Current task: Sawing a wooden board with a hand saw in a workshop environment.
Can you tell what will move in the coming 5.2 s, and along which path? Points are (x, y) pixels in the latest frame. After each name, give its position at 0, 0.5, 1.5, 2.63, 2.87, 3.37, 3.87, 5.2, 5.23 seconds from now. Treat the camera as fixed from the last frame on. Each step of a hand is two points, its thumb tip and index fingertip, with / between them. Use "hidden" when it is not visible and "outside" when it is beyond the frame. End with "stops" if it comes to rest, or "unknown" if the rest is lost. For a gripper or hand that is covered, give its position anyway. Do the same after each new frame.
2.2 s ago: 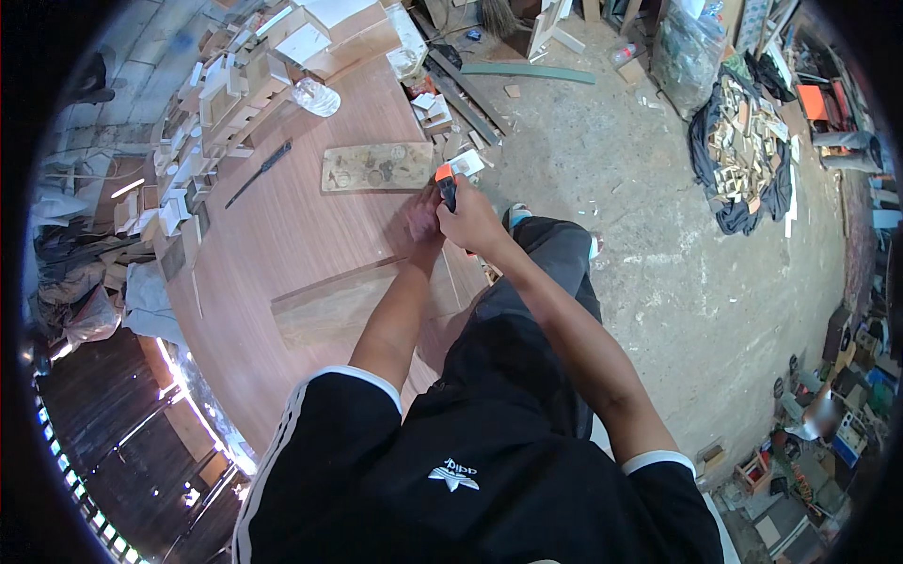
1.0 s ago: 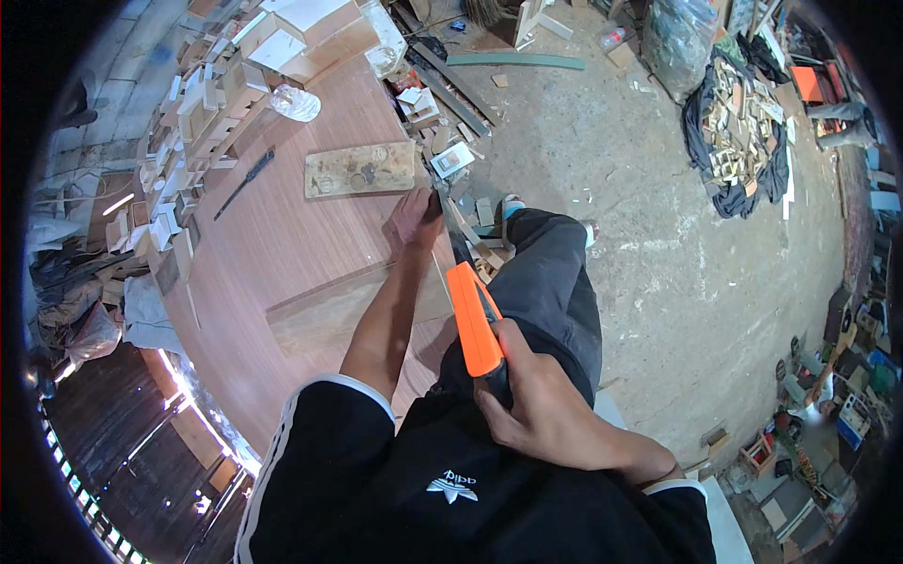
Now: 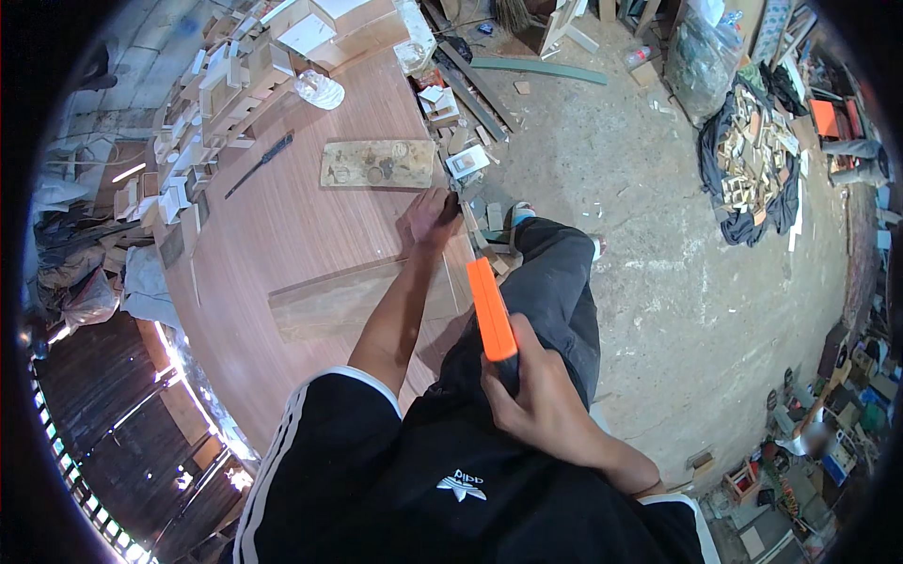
hand saw with orange and black handle: (480, 271) (461, 219) (465, 215) (482, 275) (467, 199) (470, 218) (476, 254) (464, 197) (465, 196)
right hand: (487, 373)/(493, 326) (465, 284)/(469, 247) (474, 280)/(476, 254) (484, 359)/(493, 301) (466, 248)/(468, 230) (477, 278)/(477, 254) (482, 329)/(483, 298) (430, 168)/(439, 167) (433, 166)/(441, 164)

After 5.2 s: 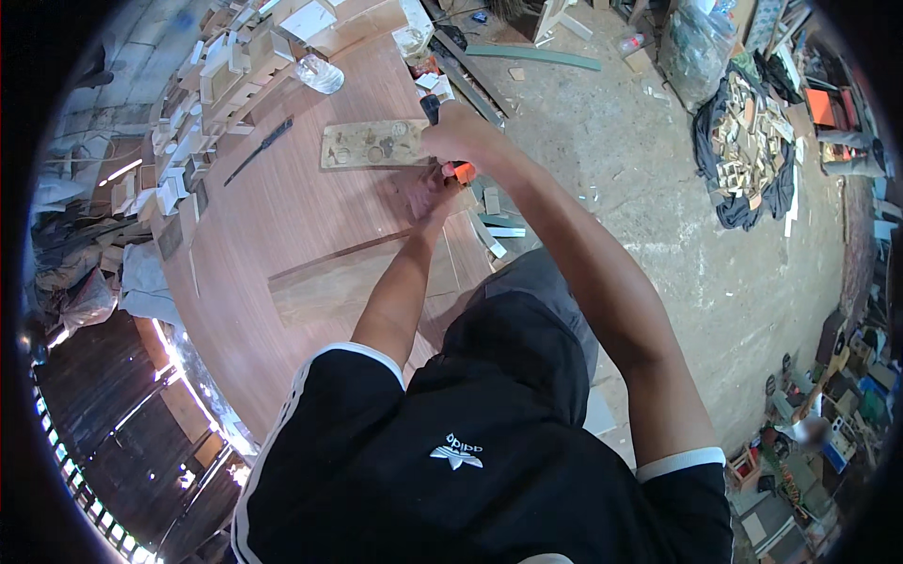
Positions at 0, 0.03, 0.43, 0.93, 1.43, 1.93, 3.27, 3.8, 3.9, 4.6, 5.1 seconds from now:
hand saw with orange and black handle: (463, 171) (464, 170) (464, 166) (466, 176) (450, 133) (462, 159) (490, 245) (486, 249) (490, 233) (473, 194) (476, 195)
right hand: (429, 143)/(438, 143) (433, 141)/(440, 140) (443, 131)/(444, 136) (443, 141)/(448, 150) (448, 151)/(454, 156) (454, 194)/(460, 176) (500, 328)/(498, 301) (488, 333)/(488, 294) (490, 306)/(491, 275) (480, 256)/(483, 229) (478, 255)/(483, 239)

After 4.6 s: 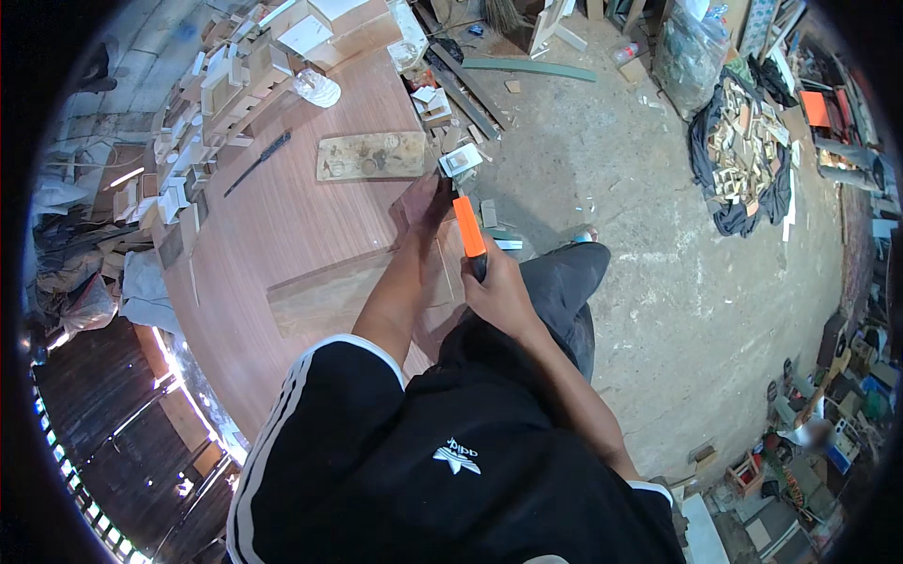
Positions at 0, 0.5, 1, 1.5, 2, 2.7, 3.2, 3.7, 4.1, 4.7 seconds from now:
hand saw with orange and black handle: (463, 209) (465, 210) (463, 219) (466, 213) (456, 241) (460, 243) (466, 255) (470, 253) (465, 231) (463, 250)
left hand: (447, 186)/(439, 188) (450, 183)/(441, 185) (450, 185)/(441, 188) (447, 180)/(436, 177) (450, 177)/(440, 174) (449, 173)/(441, 170) (445, 174)/(438, 171) (447, 173)/(441, 170) (446, 170)/(441, 167) (443, 178)/(440, 175)
right hand: (470, 270)/(473, 243) (468, 269)/(473, 253) (467, 284)/(469, 255) (469, 277)/(474, 256) (464, 328)/(466, 292) (471, 322)/(471, 277) (473, 342)/(472, 298) (476, 329)/(475, 293) (471, 305)/(473, 279) (468, 326)/(473, 293)

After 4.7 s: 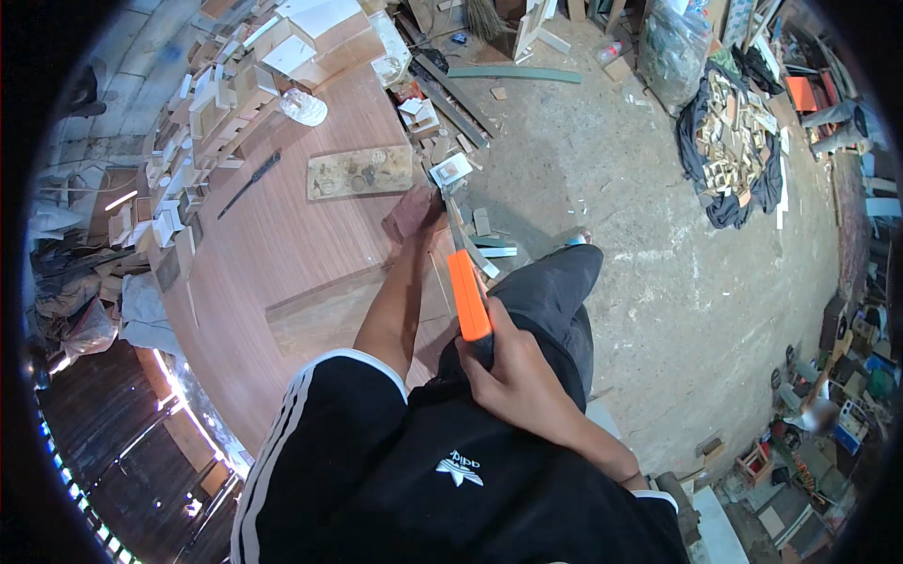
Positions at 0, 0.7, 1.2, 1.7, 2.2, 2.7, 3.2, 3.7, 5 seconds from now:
hand saw with orange and black handle: (459, 262) (443, 140) (459, 197) (429, 169) (430, 194) (486, 289) (496, 235) (448, 154) (465, 173)
left hand: (437, 189)/(434, 186) (445, 185)/(433, 189) (457, 194)/(437, 188) (443, 192)/(435, 184) (441, 198)/(440, 190) (435, 183)/(429, 184) (443, 200)/(436, 202) (441, 194)/(436, 192) (444, 191)/(441, 191)
right hand: (466, 337)/(470, 305) (418, 163)/(432, 175) (430, 164)/(436, 172) (433, 186)/(436, 174) (438, 236)/(445, 214) (496, 392)/(501, 366) (506, 351)/(513, 287) (439, 186)/(451, 190) (452, 189)/(457, 184)

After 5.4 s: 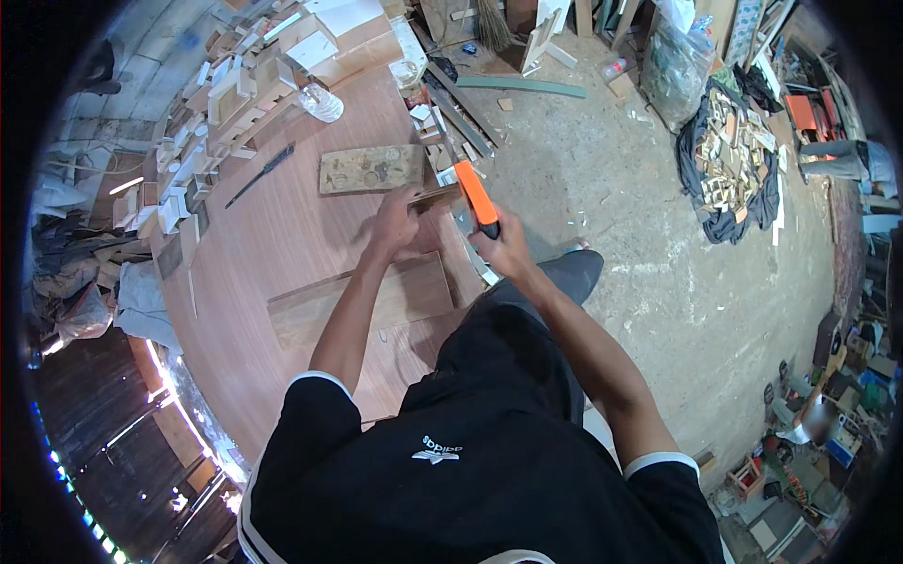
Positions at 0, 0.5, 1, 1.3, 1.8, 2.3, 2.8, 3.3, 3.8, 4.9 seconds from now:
hand saw with orange and black handle: (464, 173) (471, 195) (464, 167) (438, 170) (441, 173) (420, 191) (487, 288) (478, 244) (466, 243) (467, 231)
small narrow wooden strip: (430, 199) (440, 216) (434, 217) (432, 215) (436, 210) (441, 206) (446, 201) (445, 199) (443, 202) hidden
left hand: (422, 209)/(428, 195) (433, 225)/(432, 213) (452, 241)/(442, 212) (456, 228)/(449, 205) (449, 189)/(443, 174) (436, 194)/(430, 189) (439, 186)/(438, 189) stops
right hand: (474, 235)/(478, 225) (479, 243)/(484, 236) (449, 181)/(454, 181) (434, 186)/(438, 185) (431, 187)/(432, 188) (439, 217)/(438, 211) (493, 386)/(496, 346) (484, 324)/(496, 286) (472, 316)/(483, 286) (473, 305)/(483, 279)

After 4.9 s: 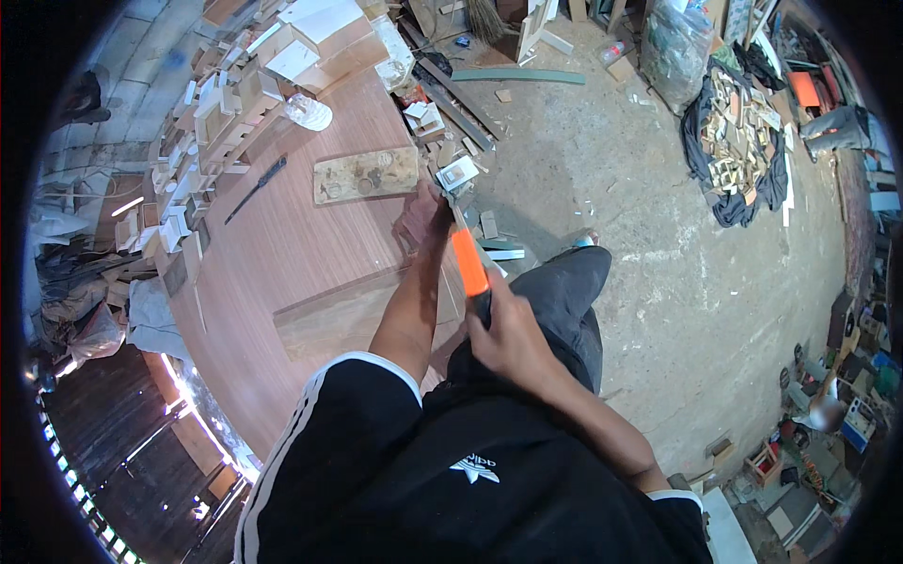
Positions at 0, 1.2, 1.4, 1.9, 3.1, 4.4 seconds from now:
hand saw with orange and black handle: (461, 240) (435, 161) (440, 166) (437, 173) (449, 212) (495, 221)
right hand: (473, 316)/(481, 289) (432, 191)/(442, 189) (435, 192)/(446, 186) (430, 193)/(433, 189) (459, 300)/(460, 292) (490, 260)/(493, 257)

